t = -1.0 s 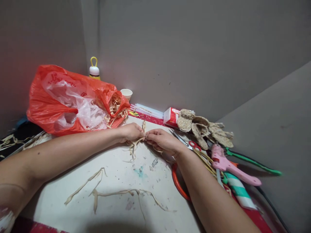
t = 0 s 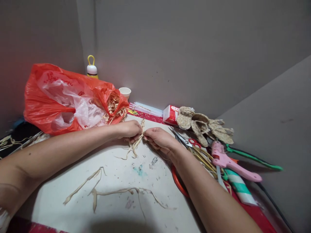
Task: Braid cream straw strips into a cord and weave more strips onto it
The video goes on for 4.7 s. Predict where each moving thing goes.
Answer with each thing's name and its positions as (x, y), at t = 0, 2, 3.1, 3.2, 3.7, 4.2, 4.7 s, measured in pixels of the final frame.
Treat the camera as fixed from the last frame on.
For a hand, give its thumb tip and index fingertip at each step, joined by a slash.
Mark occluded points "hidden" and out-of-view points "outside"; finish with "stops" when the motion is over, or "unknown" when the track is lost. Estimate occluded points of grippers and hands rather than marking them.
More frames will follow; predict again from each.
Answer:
left hand: (140, 135)/(141, 138) (143, 133)/(144, 133) (144, 135)/(144, 140) (143, 136)/(143, 140) (144, 136)/(143, 139) (144, 132)/(136, 132) (144, 134)/(141, 136)
right hand: (144, 136)/(147, 138) (144, 135)/(147, 139) (142, 139)/(144, 143) (141, 140)/(146, 143) (149, 136)/(151, 142) (144, 141)/(142, 146) (124, 193)/(124, 203)

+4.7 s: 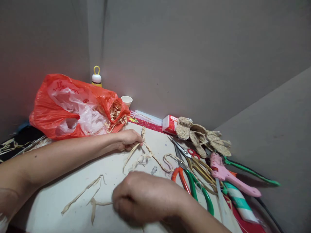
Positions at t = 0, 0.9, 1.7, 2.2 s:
red plastic bag of straw: (79, 108) (79, 108) (79, 108) (70, 116)
left hand: (145, 142)/(142, 145) (146, 143)/(139, 143) (143, 145)/(141, 147) (142, 149)/(140, 149)
right hand: (124, 203)/(124, 214) (139, 143)/(145, 149) (180, 124)/(182, 126) (115, 122)/(110, 120)

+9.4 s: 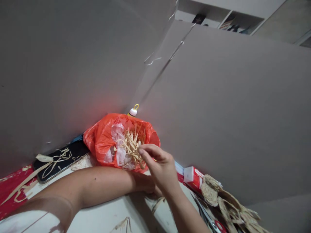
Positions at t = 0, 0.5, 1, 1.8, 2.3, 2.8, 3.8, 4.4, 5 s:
braided cream straw cord: hidden (173, 195) (175, 194) (177, 193) (175, 192) (175, 194) (176, 194) (183, 199) (179, 195)
long cream straw strip: (138, 157) (189, 227) outside outside outside outside outside outside outside
right hand: (140, 151)/(138, 154) (197, 192)/(190, 192) (183, 215)/(178, 219) (182, 193)/(181, 185) (176, 191)/(175, 196) (177, 191)/(177, 200) (176, 194)/(186, 204) (180, 195)/(179, 198) (181, 195)/(180, 200)

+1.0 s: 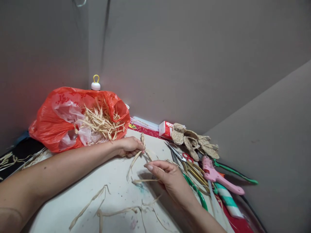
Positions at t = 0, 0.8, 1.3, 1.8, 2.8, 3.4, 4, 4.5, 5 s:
long cream straw strip: (151, 181) (138, 184) (137, 188) (139, 189) (143, 194) (156, 196) (153, 187) stops
left hand: (147, 149)/(144, 153) (150, 149)/(144, 152) (148, 151)/(146, 154) (147, 152)/(146, 156) (146, 155)/(145, 157) (142, 193)/(147, 195) (147, 150)/(147, 154) stops
right hand: (147, 166)/(146, 169) (148, 148)/(149, 142) (144, 149)/(145, 153) (146, 148)/(148, 155) (145, 151)/(154, 155) (148, 150)/(148, 153) (148, 150)/(149, 154) (146, 152)/(146, 157) (144, 153)/(149, 159)

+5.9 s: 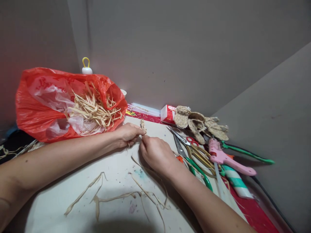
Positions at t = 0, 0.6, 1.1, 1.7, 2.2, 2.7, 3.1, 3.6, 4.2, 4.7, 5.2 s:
braided cream straw cord: (143, 133) (145, 136) (143, 135) (144, 137) (145, 138) (145, 139) (146, 138) stops
long cream straw strip: (151, 175) (149, 176) (150, 175) (153, 177) (153, 176) (155, 179) (128, 183) (134, 144) (133, 146) (133, 145) (133, 144)
left hand: (146, 133)/(140, 135) (146, 132)/(141, 134) (145, 136)/(142, 138) (145, 136)/(142, 139) (136, 124)/(136, 125) (150, 161)/(143, 163) (143, 162)/(144, 165) (145, 128)/(145, 131) (142, 131)/(141, 131) (144, 133)/(141, 133) unknown
right hand: (144, 143)/(143, 147) (152, 129)/(156, 141) (142, 134)/(148, 140) (147, 137)/(150, 141) (147, 137)/(150, 140) (147, 136)/(150, 141) (148, 136)/(152, 140) (148, 134)/(154, 139) (147, 135)/(155, 139) (146, 134)/(154, 140) (146, 134)/(153, 140)

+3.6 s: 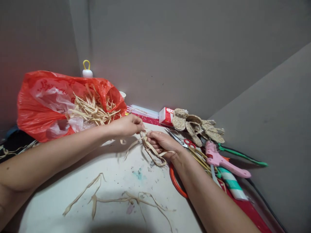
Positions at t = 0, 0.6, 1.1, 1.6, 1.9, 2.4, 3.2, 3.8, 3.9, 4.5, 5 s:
long cream straw strip: (133, 146) (132, 147) (131, 146) (132, 145) (134, 143) (135, 149) (132, 167) (133, 152) (136, 154) hidden hidden
right hand: (146, 136)/(152, 140) (145, 136)/(153, 141) (144, 136)/(152, 141) (144, 136)/(151, 141) (144, 136)/(150, 141) (141, 136)/(145, 143) (139, 137)/(148, 143) (141, 135)/(144, 140) (141, 136)/(143, 141) (141, 140)/(143, 145) (140, 140)/(142, 146)

